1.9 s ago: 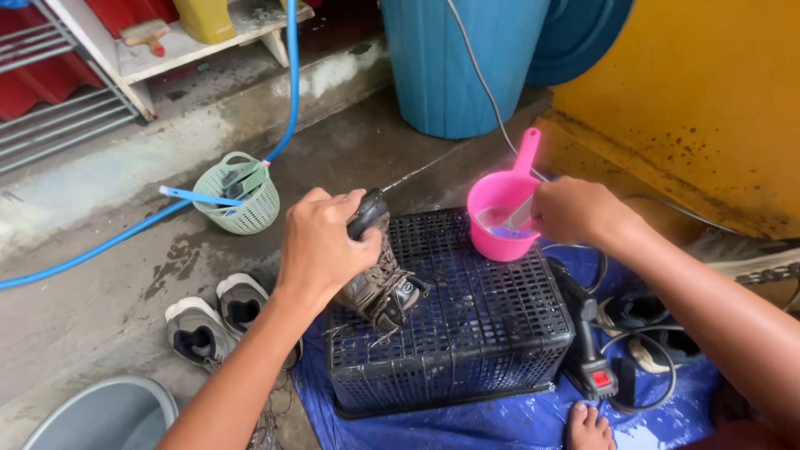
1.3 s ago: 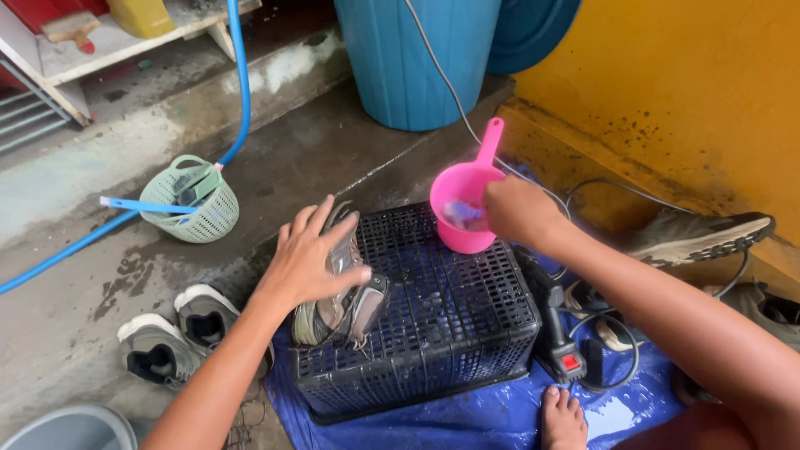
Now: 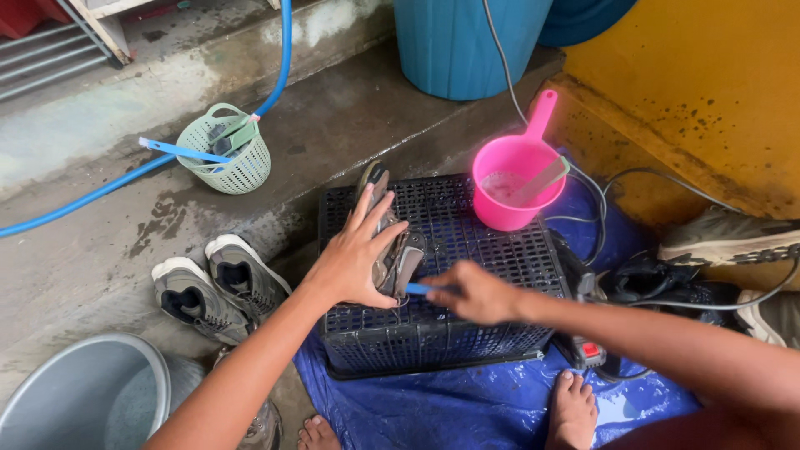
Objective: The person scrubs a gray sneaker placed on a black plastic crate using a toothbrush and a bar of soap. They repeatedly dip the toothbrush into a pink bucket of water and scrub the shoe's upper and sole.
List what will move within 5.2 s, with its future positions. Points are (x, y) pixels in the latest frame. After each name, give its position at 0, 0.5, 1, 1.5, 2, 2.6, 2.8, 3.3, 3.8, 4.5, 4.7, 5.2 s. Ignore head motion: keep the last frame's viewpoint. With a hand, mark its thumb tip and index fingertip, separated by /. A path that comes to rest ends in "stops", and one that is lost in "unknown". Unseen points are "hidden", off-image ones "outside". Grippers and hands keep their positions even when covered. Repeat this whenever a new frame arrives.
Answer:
blue scrubbing toothbrush: (422, 289) (428, 266) (441, 256) (441, 274) (433, 296) (438, 292) (456, 264) (434, 282) (421, 281) (440, 258) (427, 285) (428, 261)
right hand: (431, 295)/(421, 298) (438, 275)/(433, 279) (451, 257)/(444, 253) (461, 279)/(453, 282) (450, 309)/(439, 307) (451, 299)/(447, 305) (475, 266)/(468, 263) (446, 279)/(437, 282) (428, 281)/(420, 286) (451, 265)/(448, 262) (439, 294)/(431, 298) (428, 275)/(422, 272)

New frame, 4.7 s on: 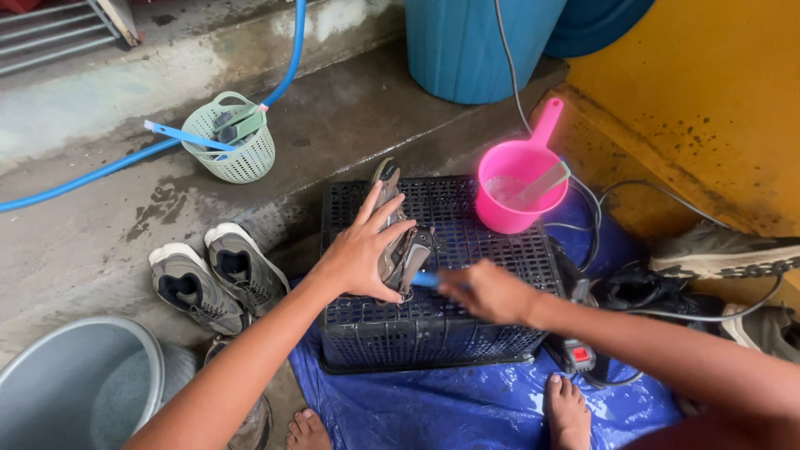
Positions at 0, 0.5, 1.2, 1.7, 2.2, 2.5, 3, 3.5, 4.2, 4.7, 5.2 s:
blue scrubbing toothbrush: (430, 280) (432, 257) (462, 254) (459, 255) (434, 266) (422, 286) (443, 250) (422, 282) (498, 217) (516, 193) (462, 257)
left hand: (398, 303)/(411, 226) (396, 303)/(410, 226) (397, 306)/(411, 226) (401, 310)/(412, 228) (402, 309)/(410, 228) (400, 310)/(411, 230) (404, 308)/(411, 228) (403, 307)/(410, 228) (413, 299)/(414, 224) (415, 254)/(400, 233) (414, 253)/(410, 209)
right hand: (442, 290)/(433, 294) (431, 271)/(425, 268) (479, 260)/(470, 256) (468, 258)/(459, 258) (446, 269)/(440, 272) (424, 293)/(417, 296) (446, 256)/(446, 258) (427, 289)/(424, 295) (530, 207)/(534, 213) (535, 199)/(535, 199) (494, 260)/(486, 260)

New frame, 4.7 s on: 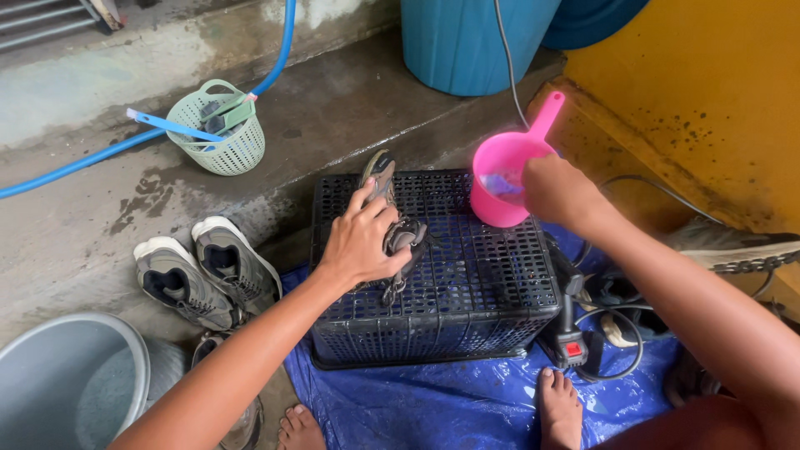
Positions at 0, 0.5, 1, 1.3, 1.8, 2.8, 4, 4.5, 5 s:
blue scrubbing toothbrush: (510, 188) (456, 254) (427, 263) (428, 260) (435, 271) (440, 269) (449, 248) (456, 249) (441, 269)
left hand: (407, 250)/(392, 229) (406, 249)/(402, 204) (397, 308)/(404, 220) (393, 306)/(402, 220) (393, 305)/(404, 221) (397, 306)/(406, 222) stops
right hand: (529, 194)/(529, 194) (487, 257)/(480, 257) (445, 272)/(435, 274) (444, 266)/(440, 270) (453, 277)/(455, 282) (461, 275)/(461, 282) (458, 257)/(461, 248) (469, 253)/(476, 254) (452, 281)/(459, 283)

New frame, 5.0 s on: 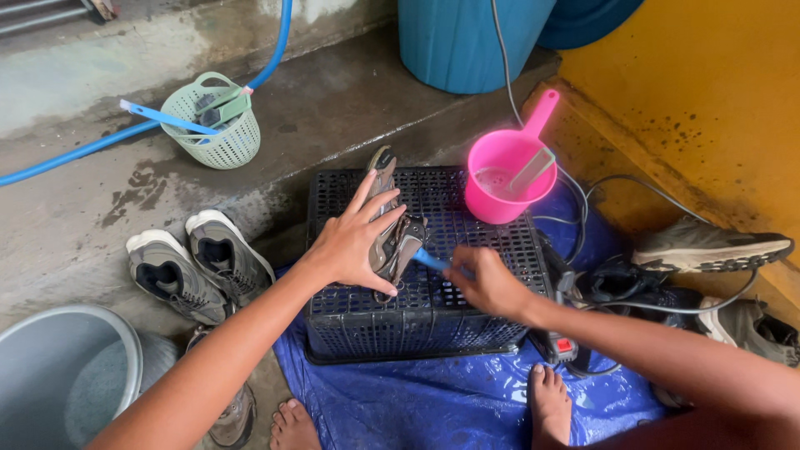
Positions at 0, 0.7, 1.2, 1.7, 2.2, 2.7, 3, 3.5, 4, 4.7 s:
blue scrubbing toothbrush: (436, 262) (447, 259) (440, 271) (432, 256) (418, 262) (427, 259) (436, 247) (428, 260) (421, 262) (436, 256)
right hand: (447, 274)/(453, 276) (463, 273)/(463, 277) (460, 282)/(456, 285) (446, 265)/(441, 266) (427, 260)/(427, 266) (447, 256)/(442, 258) (447, 246)/(433, 249) (440, 259)/(445, 278) (438, 262)/(444, 282) (446, 262)/(435, 260)

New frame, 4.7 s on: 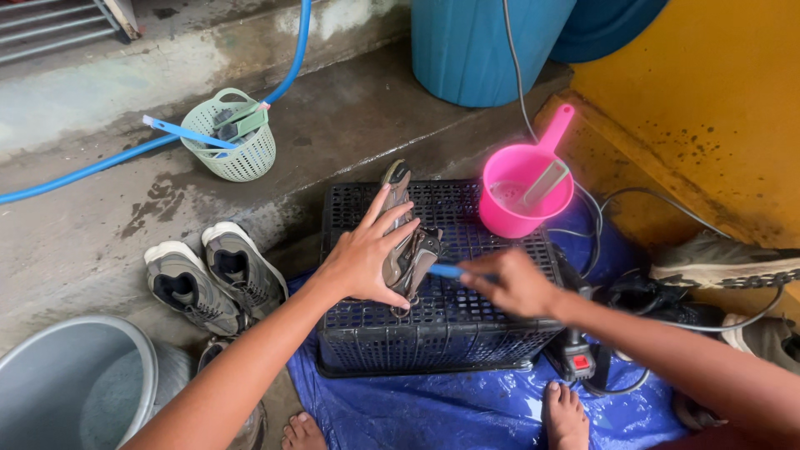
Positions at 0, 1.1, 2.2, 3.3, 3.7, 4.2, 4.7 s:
blue scrubbing toothbrush: (451, 271) (444, 263) (451, 260) (464, 256) (463, 262) (456, 260) (440, 269)
left hand: (406, 311)/(415, 226) (407, 310)/(416, 225) (406, 311)/(416, 223) (424, 315)/(416, 222) (422, 272)/(417, 221) (413, 262)/(433, 215) (415, 264)/(439, 213)
right hand: (461, 278)/(450, 275) (452, 271)/(445, 273) (463, 274)/(452, 272) (484, 264)/(471, 259) (491, 278)/(475, 262) (487, 280)/(474, 265) (454, 279)/(442, 274)

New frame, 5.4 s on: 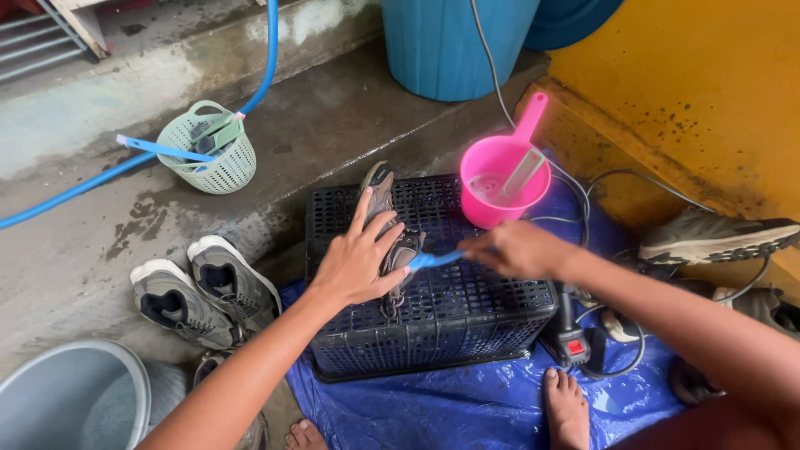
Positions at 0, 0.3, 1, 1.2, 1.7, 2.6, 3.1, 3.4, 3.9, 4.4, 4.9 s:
blue scrubbing toothbrush: (442, 259) (425, 275) (421, 273) (431, 270) (448, 264) (433, 263) (424, 269) (489, 260) (546, 187) (511, 197) (524, 207)
left hand: (409, 274)/(400, 228) (410, 273)/(401, 228) (411, 303)/(403, 234) (409, 302)/(402, 233) (411, 305)/(405, 234) (409, 291)/(401, 215) (406, 292)/(395, 207) (407, 289)/(394, 209) (379, 279)/(365, 293) (434, 250)/(445, 215) (403, 288)/(388, 287)
right hand: (466, 254)/(459, 253) (439, 275)/(429, 272) (431, 280)/(427, 284) (445, 268)/(447, 278) (462, 269)/(463, 272) (453, 275)/(450, 272) (441, 288)/(435, 288) (514, 247)/(516, 251) (572, 180)/(559, 166) (507, 203)/(499, 188) (440, 284)/(435, 250)

